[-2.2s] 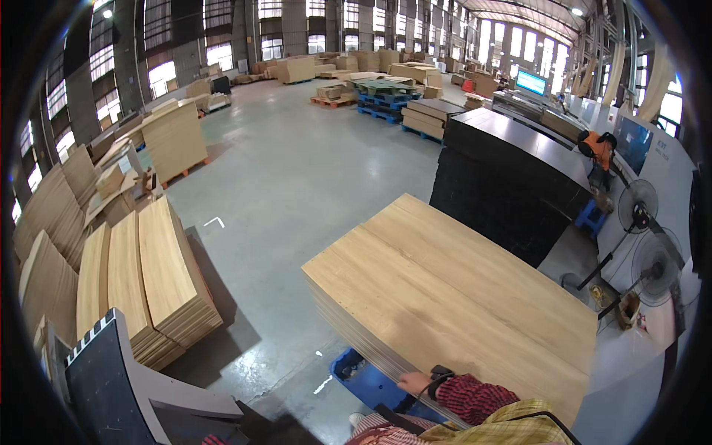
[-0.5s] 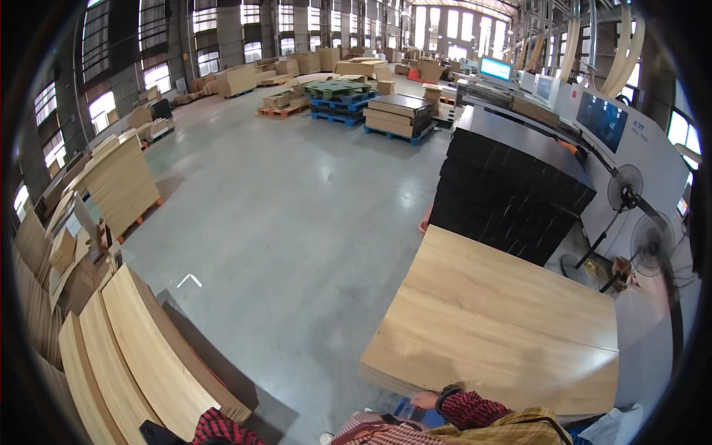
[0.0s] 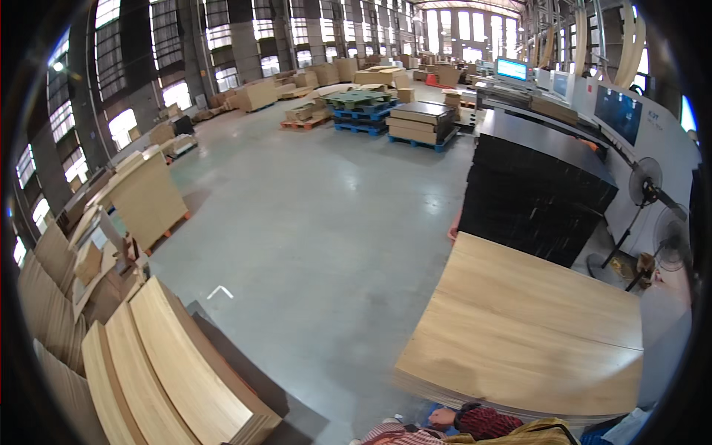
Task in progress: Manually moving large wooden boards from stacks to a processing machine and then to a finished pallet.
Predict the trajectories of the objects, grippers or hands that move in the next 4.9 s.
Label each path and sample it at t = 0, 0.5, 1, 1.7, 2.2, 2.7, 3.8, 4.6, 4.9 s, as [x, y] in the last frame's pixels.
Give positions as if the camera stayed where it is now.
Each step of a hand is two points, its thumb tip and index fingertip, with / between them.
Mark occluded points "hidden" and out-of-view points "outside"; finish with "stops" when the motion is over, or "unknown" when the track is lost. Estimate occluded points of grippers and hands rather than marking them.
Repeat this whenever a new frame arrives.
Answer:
left hand: outside [282, 444]/[290, 433] [299, 431]/[305, 420] [318, 420]/[323, 411] [317, 425]/[323, 415] outside unknown
right hand: [430, 419]/[434, 424] [414, 416]/[421, 419] [409, 413]/[416, 417] [416, 415]/[423, 418] [406, 403]/[407, 402] [369, 413]/[371, 410] [336, 431]/[340, 428] [340, 429]/[347, 428] [346, 429]/[351, 427]

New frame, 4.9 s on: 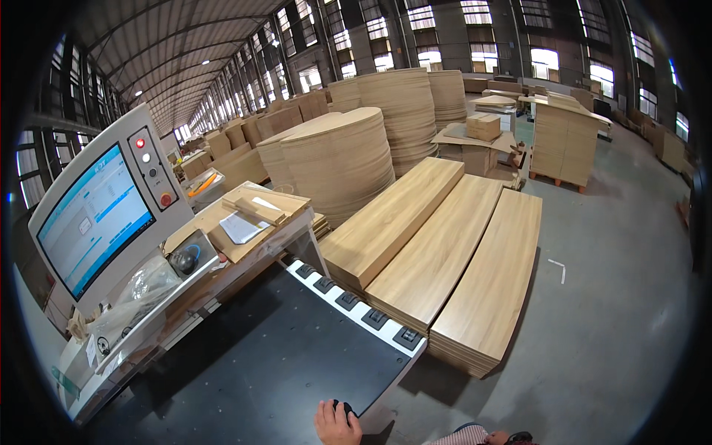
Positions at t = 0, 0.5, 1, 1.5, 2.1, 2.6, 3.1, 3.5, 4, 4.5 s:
left hand: [350, 415]/[344, 405] [350, 414]/[342, 404] [349, 412]/[339, 403] [348, 411]/[338, 402] [333, 416]/[320, 408] outside outside outside unknown
right hand: [486, 441]/[487, 443] [490, 439]/[490, 443] [480, 439]/[480, 442] [483, 435]/[483, 434] [490, 412]/[487, 408] [435, 427]/[439, 424] outside outside unknown

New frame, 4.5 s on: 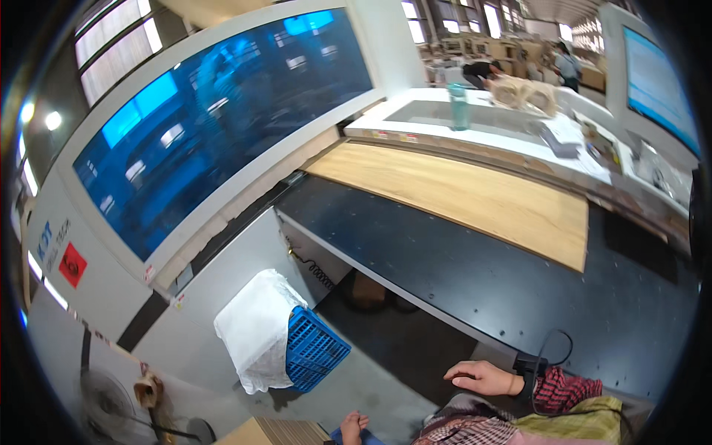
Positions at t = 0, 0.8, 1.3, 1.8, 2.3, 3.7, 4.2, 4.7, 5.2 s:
grooved light wooden board: [456, 195] [456, 195] [459, 175] [482, 180] [500, 190] [451, 249] [483, 298] [506, 363] outside
left hand: [356, 412]/[362, 414] [355, 340]/[357, 338] [321, 244]/[323, 240] [398, 197]/[402, 188] [420, 208]/[419, 201] [462, 215]/[465, 204] [450, 202]/[450, 200] [450, 193]/[441, 195] [510, 274]/[500, 266]
right hand: [458, 382]/[451, 377] [425, 259]/[423, 258] [466, 232]/[469, 216] [479, 237]/[493, 223] [486, 243]/[497, 232] [475, 365]/[477, 351] [435, 369]/[449, 367] [443, 386]/[453, 380] outside

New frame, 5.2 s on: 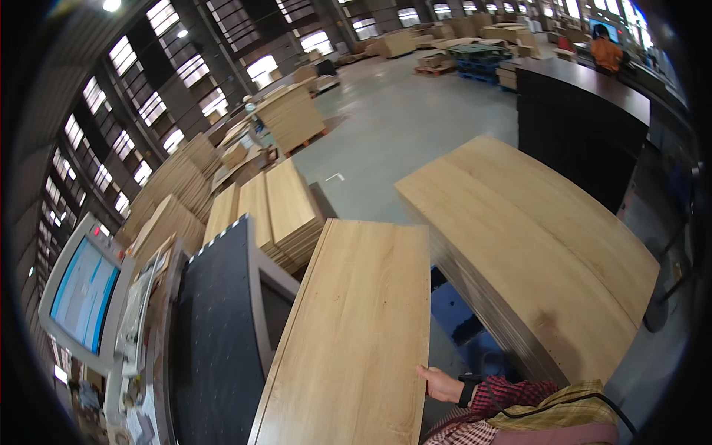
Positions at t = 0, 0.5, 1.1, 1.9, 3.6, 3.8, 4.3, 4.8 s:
grooved light wooden board: [354, 350] [474, 250] [506, 259] [345, 141] [345, 141] [345, 141] hidden hidden
grooved light wooden board: [254, 206] [254, 206] [254, 206] [254, 206] [254, 206] [254, 206] [254, 206] [243, 217]
left hand: outside [305, 275]/[299, 289] [496, 206]/[489, 211] [508, 175]/[508, 169] [309, 256]/[313, 258] [308, 255]/[313, 258] [300, 265]/[306, 264] [332, 257]/[336, 262]
right hand: [418, 366]/[405, 371] [525, 300]/[510, 297] [550, 360]/[544, 351] [514, 332]/[506, 340] [352, 218]/[355, 217] [326, 212]/[328, 214] [296, 231]/[300, 232] [272, 248]/[263, 248]

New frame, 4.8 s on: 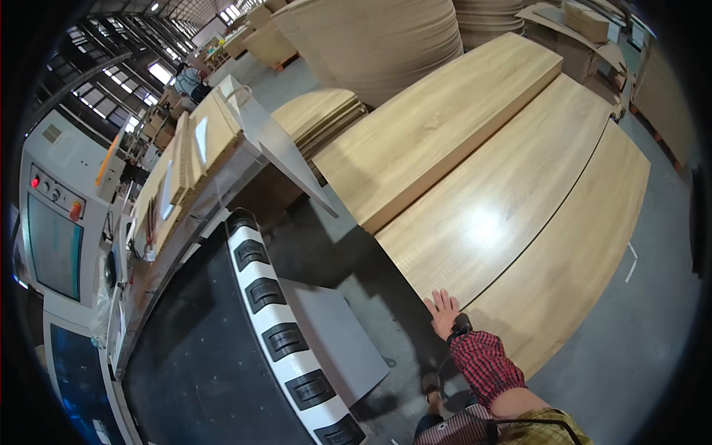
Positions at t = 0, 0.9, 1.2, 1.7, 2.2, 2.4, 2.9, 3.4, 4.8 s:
grooved light wooden board: [497, 195] [535, 207] [533, 207] [582, 259] [595, 299] [559, 285] [525, 295] [497, 325] [187, 399]
left hand: outside [422, 410]/[420, 408] [447, 379]/[439, 354] [462, 405]/[472, 385] outside/[490, 433] outside outside/[372, 427] outside/[323, 432] outside/[177, 436]
right hand: [432, 323]/[430, 300] [512, 321]/[515, 317] [522, 325]/[521, 324] [534, 405]/[530, 402] [559, 423]/[553, 410] [555, 377]/[551, 362] [535, 396]/[532, 375] [532, 423]/[521, 428] outside/[212, 444]

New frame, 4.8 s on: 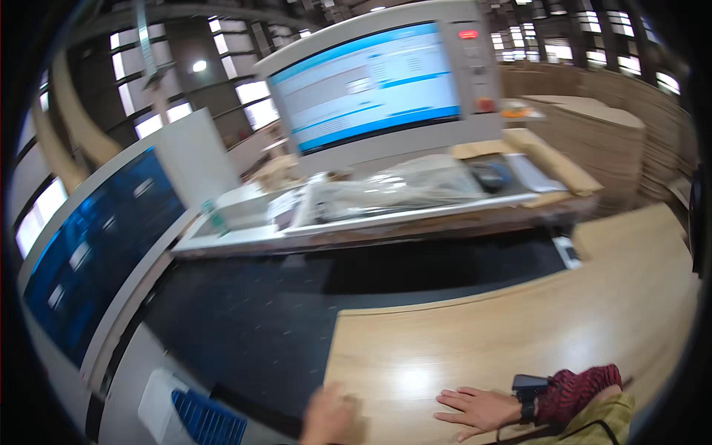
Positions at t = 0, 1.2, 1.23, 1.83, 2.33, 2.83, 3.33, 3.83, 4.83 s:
grooved light wooden board: [512, 334] [246, 336] [242, 334] [205, 301] [200, 288] [200, 281] stops
left hand: [348, 406]/[345, 389] [216, 372]/[210, 357] [213, 369]/[208, 355] [200, 337]/[198, 325] [198, 314]/[195, 302] [195, 307]/[193, 296] [199, 310]/[200, 300] [201, 308]/[201, 298] unknown
right hand: [457, 439]/[438, 413] [267, 387]/[265, 371] [264, 386]/[262, 370] [227, 349]/[224, 334] [229, 332]/[227, 315] [223, 320]/[222, 307] stops

